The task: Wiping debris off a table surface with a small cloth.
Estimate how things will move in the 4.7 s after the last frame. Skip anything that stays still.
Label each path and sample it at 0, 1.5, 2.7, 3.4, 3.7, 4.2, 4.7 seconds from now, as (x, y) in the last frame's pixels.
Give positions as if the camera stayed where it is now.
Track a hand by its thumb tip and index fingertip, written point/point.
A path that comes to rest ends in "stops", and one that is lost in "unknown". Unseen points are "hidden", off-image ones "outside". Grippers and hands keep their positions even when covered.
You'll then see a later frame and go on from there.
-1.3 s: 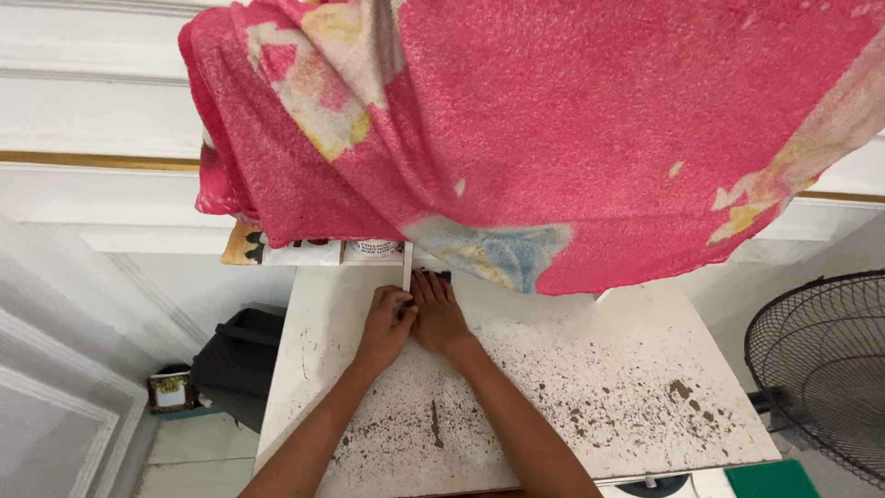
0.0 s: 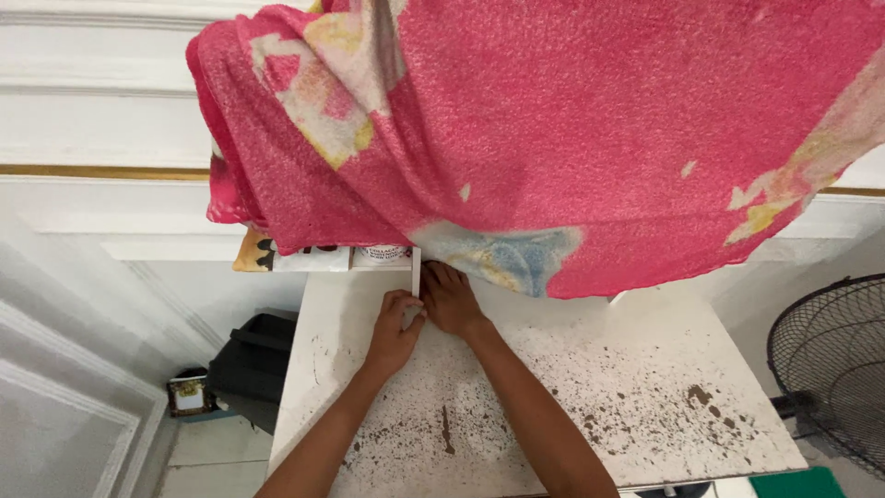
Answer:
small dark maroon cloth: (433, 275) (436, 279) (490, 290) (460, 293) (459, 294) (456, 298) (454, 304)
right hand: (426, 302)/(424, 272) (428, 296)/(425, 271) (480, 299)/(481, 281) (453, 312)/(449, 294) (453, 314)/(449, 300) (451, 321)/(446, 305) (448, 328)/(445, 313)

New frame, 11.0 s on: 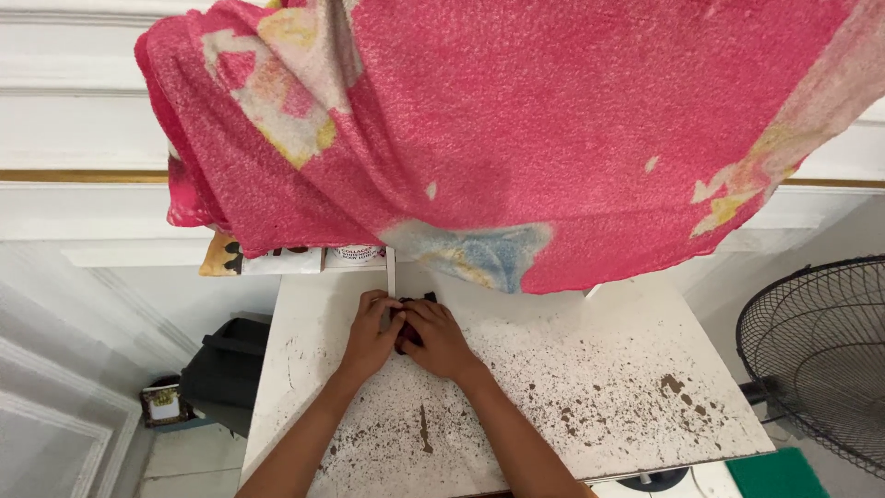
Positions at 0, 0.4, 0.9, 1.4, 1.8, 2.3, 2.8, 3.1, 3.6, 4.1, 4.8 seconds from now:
small dark maroon cloth: (413, 320) (413, 320) (428, 310) (445, 302) (420, 315) (454, 300) (439, 307) (461, 300) (435, 311) (438, 309) (428, 314)
right hand: (404, 345)/(402, 313) (402, 344)/(401, 313) (416, 331)/(420, 298) (425, 322)/(435, 293) (407, 338)/(412, 304) (435, 321)/(444, 291) (426, 328)/(431, 297) (440, 317)/(450, 291) (424, 330)/(427, 300) (426, 329)/(429, 299) (419, 336)/(417, 304)

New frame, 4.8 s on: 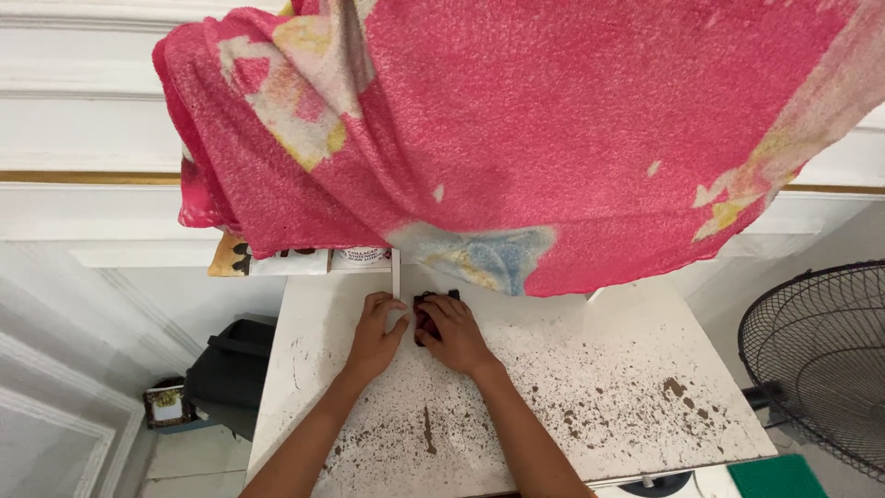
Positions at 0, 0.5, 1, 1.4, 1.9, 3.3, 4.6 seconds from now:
small dark maroon cloth: (433, 314) (433, 314) (433, 312) (433, 313) (433, 312) (434, 313) (452, 302)
right hand: (423, 336)/(421, 304) (422, 335)/(421, 304) (422, 334)/(421, 304) (422, 334)/(421, 303) (423, 335)/(421, 303) (424, 334)/(422, 302) (436, 324)/(444, 293)

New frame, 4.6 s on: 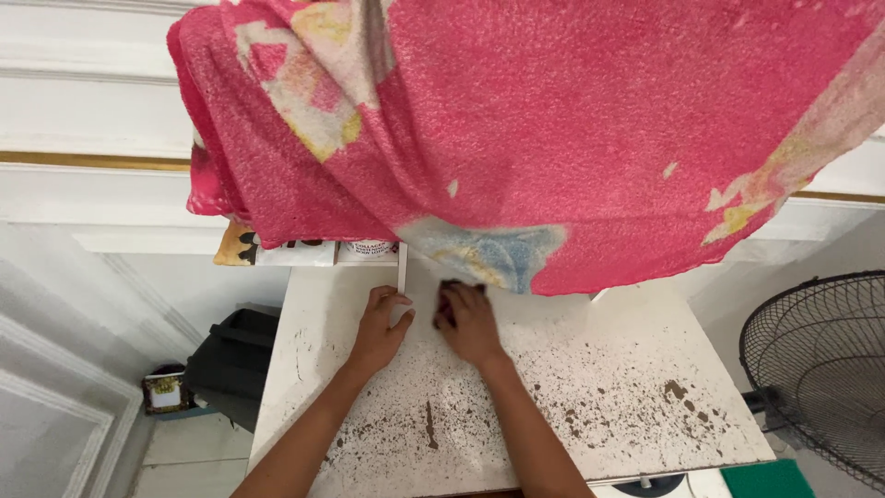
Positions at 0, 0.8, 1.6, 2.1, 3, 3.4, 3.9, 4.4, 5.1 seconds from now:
small dark maroon cloth: (455, 300) (456, 300) (465, 297) (461, 292) (427, 332) (469, 314) (570, 308) (461, 355) (616, 332)
right hand: (438, 321)/(447, 291) (440, 321)/(446, 290) (445, 317)/(452, 290) (442, 314)/(453, 280) (407, 356)/(417, 318) (451, 338)/(459, 298) (545, 315)/(563, 291) (442, 381)/(452, 338) (586, 341)/(611, 316)

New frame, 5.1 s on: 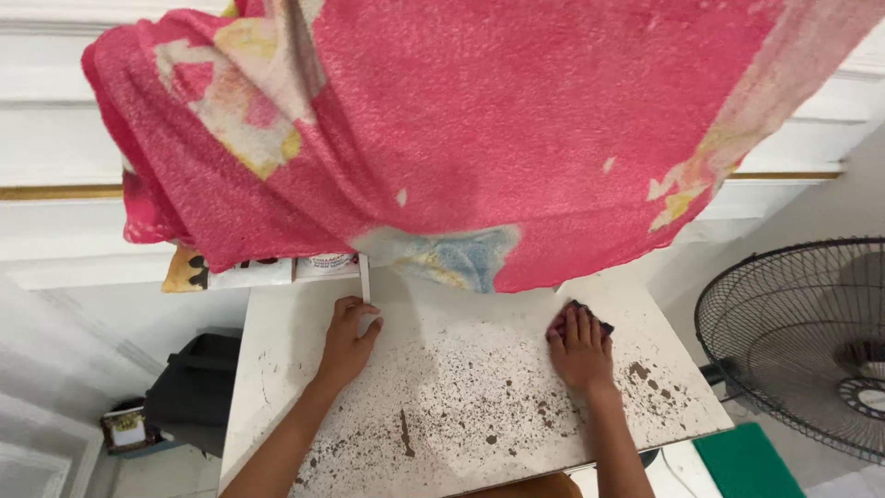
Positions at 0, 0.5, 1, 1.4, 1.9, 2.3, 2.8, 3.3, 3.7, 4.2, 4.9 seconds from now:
small dark maroon cloth: (578, 324) (462, 331) (532, 331) (573, 327) (417, 355) (477, 324) (577, 323) (488, 354) (534, 317) (521, 361) (523, 356)
right hand: (551, 334)/(573, 309) (446, 357)/(457, 320) (508, 349)/(522, 316) (546, 340)/(570, 312) (397, 385)/(408, 340) (458, 348)/(471, 312) (551, 330)/(577, 307) (465, 376)/(483, 339) (506, 333)/(527, 302) (497, 382)/(517, 344) (499, 376)/(520, 340)

